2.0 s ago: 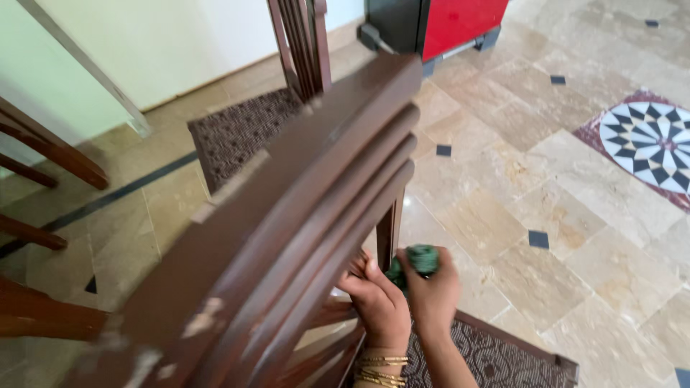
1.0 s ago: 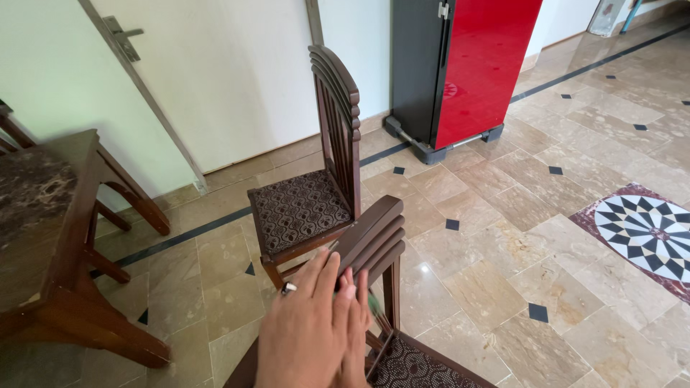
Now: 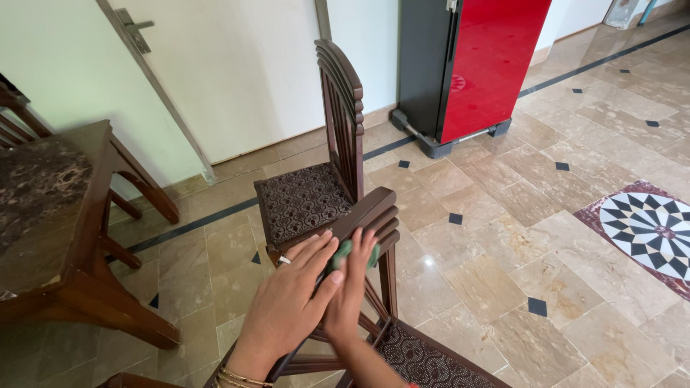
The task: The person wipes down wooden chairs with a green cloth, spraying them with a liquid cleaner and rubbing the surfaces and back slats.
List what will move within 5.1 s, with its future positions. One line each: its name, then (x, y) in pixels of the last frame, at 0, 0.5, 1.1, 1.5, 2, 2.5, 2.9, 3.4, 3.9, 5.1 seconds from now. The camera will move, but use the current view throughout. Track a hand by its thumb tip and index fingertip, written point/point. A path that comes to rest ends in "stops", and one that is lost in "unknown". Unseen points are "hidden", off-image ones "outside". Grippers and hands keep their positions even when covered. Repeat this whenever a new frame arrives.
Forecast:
green cloth: (355, 253) (376, 228) (365, 199) (347, 268) (392, 213) (331, 281) (384, 228) (337, 288) hidden (331, 246)
left hand: (339, 272)/(333, 239) (343, 273)/(330, 233) (318, 271)/(288, 218) (315, 270)/(286, 214) (315, 273)/(290, 222) (320, 280)/(301, 231) (325, 281)/(303, 238) (335, 283)/(311, 240) (338, 285)/(314, 244) (303, 273)/(308, 236)
right hand: (340, 261)/(359, 232) (364, 232)/(381, 213) (374, 199)/(370, 182) (318, 271)/(349, 248) (394, 213)/(399, 203) (310, 287)/(300, 278) (388, 222)/(377, 216) (322, 289)/(323, 274) (291, 348)/(295, 327) (304, 261)/(333, 225)

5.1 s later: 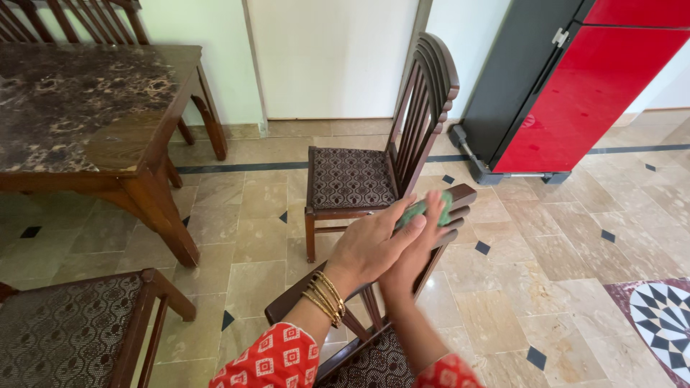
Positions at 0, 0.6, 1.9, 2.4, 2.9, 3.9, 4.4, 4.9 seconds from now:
green cloth: (427, 211) (390, 224) (309, 312) (284, 321) (315, 328) outside (306, 353) (289, 379)
left hand: (420, 219)/(410, 196) (376, 214)/(366, 189) (248, 306)/(299, 300) (237, 301)/(292, 312) (256, 309)/(304, 308) outside/(300, 376) (307, 365)/(277, 366) (297, 374)/outside
right hand: (397, 217)/(435, 194) (360, 255)/(364, 234) (307, 342)/(295, 297) (290, 356)/(253, 343) (352, 320)/(317, 339) outside (303, 322)/(315, 309) (293, 325)/(311, 311)

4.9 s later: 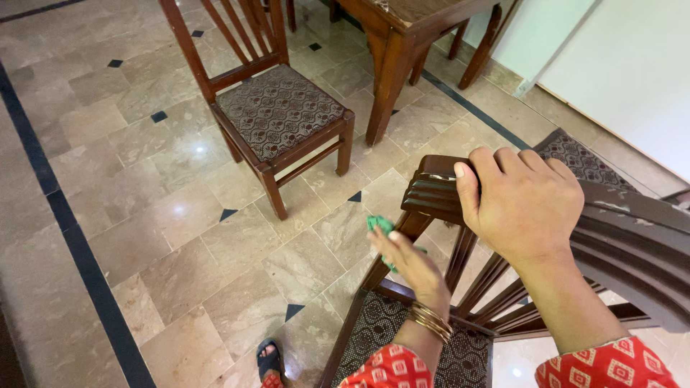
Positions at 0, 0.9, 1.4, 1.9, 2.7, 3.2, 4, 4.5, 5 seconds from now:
green cloth: (385, 232) (424, 218) (419, 239) (390, 237) (420, 233) (411, 232) (379, 270) (392, 241) (375, 276)
left hand: (395, 232)/(371, 232) (435, 230)/(401, 198) (435, 243)/(402, 219) (399, 235)/(394, 225) (421, 237)/(392, 224) (412, 236)/(383, 216) (380, 273)/(362, 259) (400, 237)/(374, 226) (386, 275)/(365, 262)
right hand: (462, 160)/(485, 169) (470, 155)/(490, 169) (448, 195)/(467, 152) (459, 189)/(466, 152) (467, 202)/(475, 169) (457, 204)/(464, 171) (439, 200)/(438, 184) (413, 203)/(430, 168) (392, 276)/(373, 260)

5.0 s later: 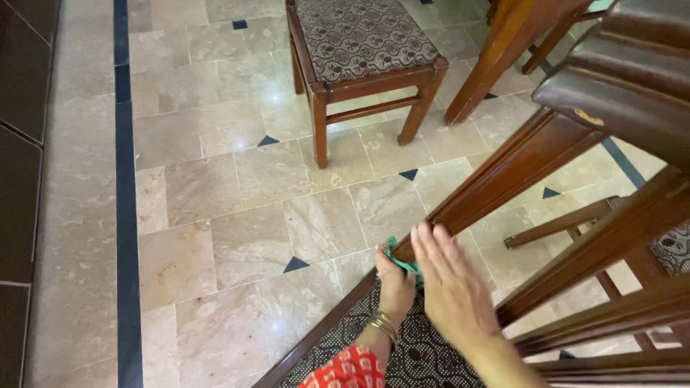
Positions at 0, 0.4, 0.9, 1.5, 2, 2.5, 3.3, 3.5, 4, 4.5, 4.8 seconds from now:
green cloth: (401, 260) (433, 224) (412, 258) (433, 223) (432, 227) (448, 209) (447, 217) (412, 238) (411, 241) (394, 252) (389, 254)
left hand: (417, 263)/(396, 237) (466, 240)/(431, 197) (421, 262)/(396, 235) (458, 231)/(427, 197) (478, 224)/(440, 181) (525, 210)/(495, 154) (492, 205)/(465, 171) (428, 234)/(415, 209) (437, 252)/(408, 211) (426, 255)/(386, 232) (417, 252)/(374, 244)
right hand: (434, 264)/(415, 230) (422, 290)/(466, 249) (425, 308)/(441, 259) (420, 317)/(441, 294) (412, 298)/(421, 266) (408, 311)/(415, 269) (421, 307)/(422, 277) (424, 310)/(418, 267) (419, 311)/(416, 268) (419, 317)/(426, 261) (428, 312)/(430, 257)

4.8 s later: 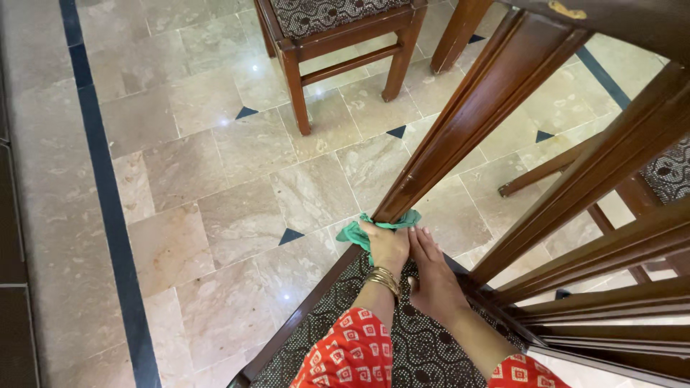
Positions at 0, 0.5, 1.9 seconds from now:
green cloth: (374, 228) (406, 270) (449, 228)
left hand: (403, 223)/(359, 219) (427, 274)/(424, 272) (394, 262)/(418, 236)
right hand: (416, 283)/(413, 227) (405, 312)/(438, 251) (432, 259)/(437, 233)

